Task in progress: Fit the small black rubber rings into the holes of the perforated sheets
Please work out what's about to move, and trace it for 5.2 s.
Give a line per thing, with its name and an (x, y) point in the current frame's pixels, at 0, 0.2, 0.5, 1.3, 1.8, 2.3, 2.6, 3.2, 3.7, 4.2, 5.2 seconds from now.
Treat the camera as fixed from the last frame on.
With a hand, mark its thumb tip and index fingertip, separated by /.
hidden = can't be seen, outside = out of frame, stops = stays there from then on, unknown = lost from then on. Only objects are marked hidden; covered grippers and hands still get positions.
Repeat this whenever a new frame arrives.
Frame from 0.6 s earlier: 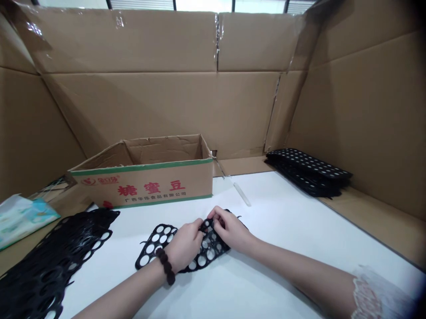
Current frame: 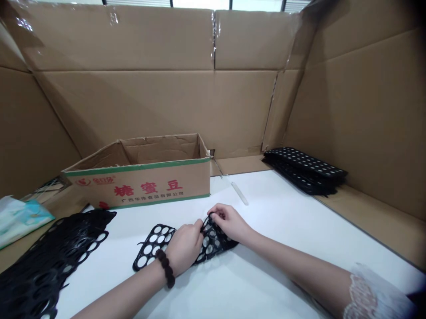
black perforated rubber sheet: (202, 241) (202, 240) (202, 239) (198, 236) (195, 229) (196, 230) (197, 229) (197, 230) (199, 227) (197, 224) (195, 227)
left hand: (199, 230)/(202, 235) (200, 230)/(203, 234) (197, 228)/(202, 233) (211, 238)/(207, 226) (208, 225)/(208, 228) unknown
right hand: (213, 214)/(208, 215) (214, 214)/(207, 211) (226, 198)/(219, 197) (216, 213)/(213, 217) (204, 241)/(211, 223) (213, 230)/(211, 232) (206, 234)/(209, 229) (210, 222)/(211, 227) (222, 203)/(227, 213) (209, 223)/(213, 232) (224, 243)/(234, 249)

